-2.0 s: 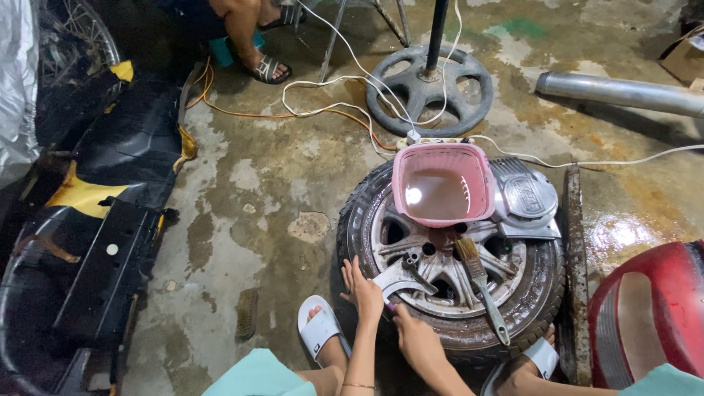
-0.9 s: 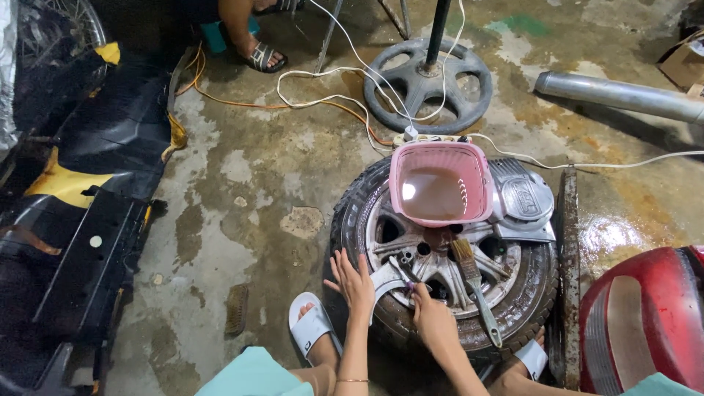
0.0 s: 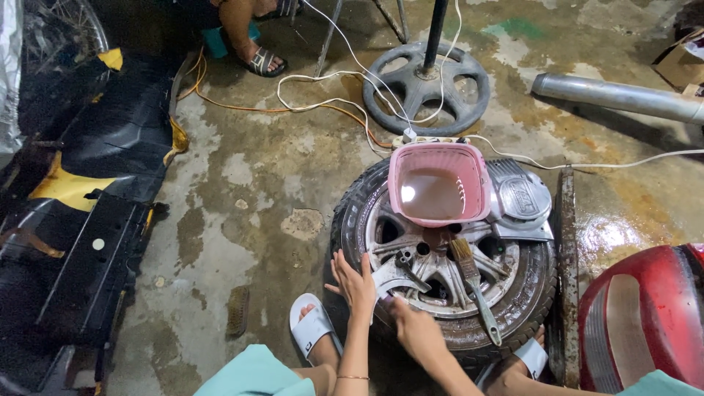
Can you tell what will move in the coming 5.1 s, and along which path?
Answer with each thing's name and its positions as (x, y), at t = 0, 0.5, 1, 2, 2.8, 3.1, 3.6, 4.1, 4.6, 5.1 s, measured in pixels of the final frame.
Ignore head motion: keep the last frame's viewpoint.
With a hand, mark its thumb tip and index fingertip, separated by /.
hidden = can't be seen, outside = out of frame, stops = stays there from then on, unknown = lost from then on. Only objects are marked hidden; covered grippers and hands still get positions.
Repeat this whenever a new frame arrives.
purple and white toothbrush: (388, 299) (402, 282) (394, 286) (404, 277) (387, 300) (385, 301) (403, 279) (392, 291) (395, 289) (399, 284)
left hand: (365, 256)/(340, 250) (365, 254)/(342, 251) (350, 250)/(334, 245) (354, 242)/(336, 240) stops
right hand: (401, 316)/(391, 307) (404, 305)/(403, 287) (403, 302)/(403, 294) (409, 288)/(410, 288) (392, 312)/(396, 306) (389, 313)/(393, 307) (407, 293)/(409, 295) (400, 303)/(400, 308) (402, 298)/(402, 297) (403, 296)/(407, 299)

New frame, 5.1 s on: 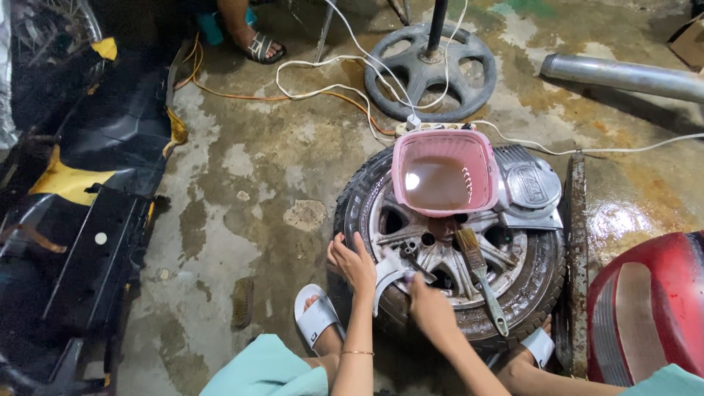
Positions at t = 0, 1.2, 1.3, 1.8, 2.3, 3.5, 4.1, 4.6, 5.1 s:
purple and white toothbrush: (406, 275) (411, 267) (409, 271) (410, 268) (398, 288) (390, 295) (392, 293) (389, 295) (402, 284)
right hand: (410, 287)/(413, 290) (419, 285)/(422, 278) (415, 287)/(417, 284) (415, 284)/(418, 281) (402, 300)/(408, 298) (393, 310)/(397, 299) (394, 307)/(400, 297) (392, 308)/(397, 299) (406, 294)/(410, 292)

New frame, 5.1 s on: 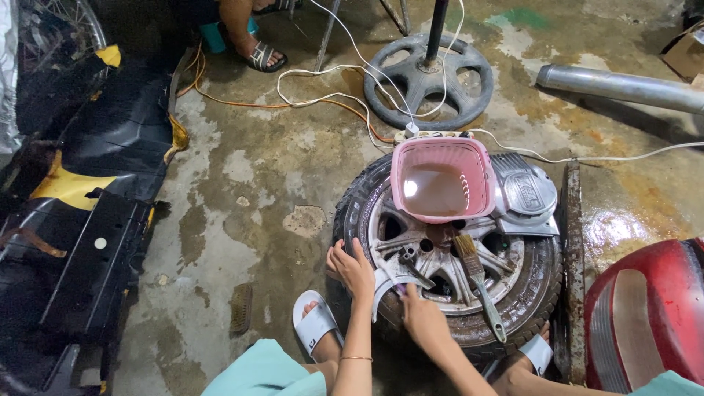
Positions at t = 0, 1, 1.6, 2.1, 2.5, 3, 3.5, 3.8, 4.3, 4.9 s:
purple and white toothbrush: (399, 288) (403, 287) (409, 281) (407, 281) (401, 288) (394, 293) (410, 278) (410, 277) (391, 298) (409, 280)
right hand: (403, 298)/(407, 296) (406, 296)/(410, 297) (411, 293)/(416, 294) (407, 291)/(415, 294) (404, 298)/(408, 294) (400, 305)/(404, 305) (412, 291)/(417, 288) (415, 291)/(421, 281) (395, 310)/(400, 305) (421, 298)/(420, 291)

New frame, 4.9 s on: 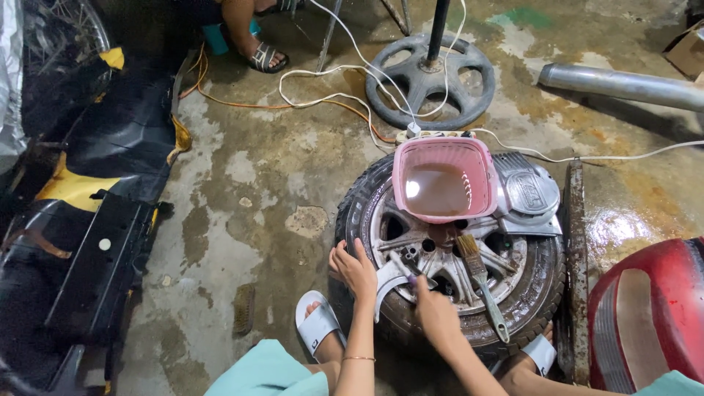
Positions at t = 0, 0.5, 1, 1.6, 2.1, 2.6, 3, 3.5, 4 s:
purple and white toothbrush: (410, 278) (396, 296) (411, 273) (414, 272) (397, 297) (417, 284) (399, 310) (422, 298) (423, 303)
right hand: (422, 296)/(421, 289) (398, 308)/(401, 302) (417, 286)/(422, 279) (420, 290)/(425, 283) (401, 306)/(407, 308) (419, 293)/(426, 297) (403, 324)/(412, 321) (423, 310)/(426, 314) (424, 315)/(429, 313)

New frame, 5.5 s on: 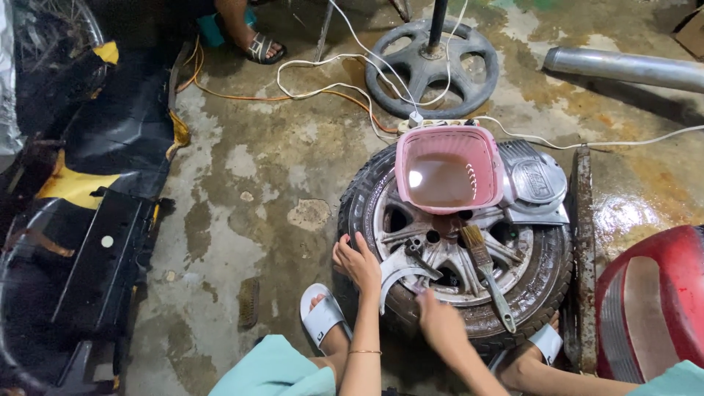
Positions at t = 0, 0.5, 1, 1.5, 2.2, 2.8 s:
purple and white toothbrush: (418, 288) (404, 299) (424, 279) (402, 299) stops
right hand: (422, 298)/(424, 303) (407, 313)/(415, 309) (425, 290)/(434, 291) (405, 309)/(414, 309) stops

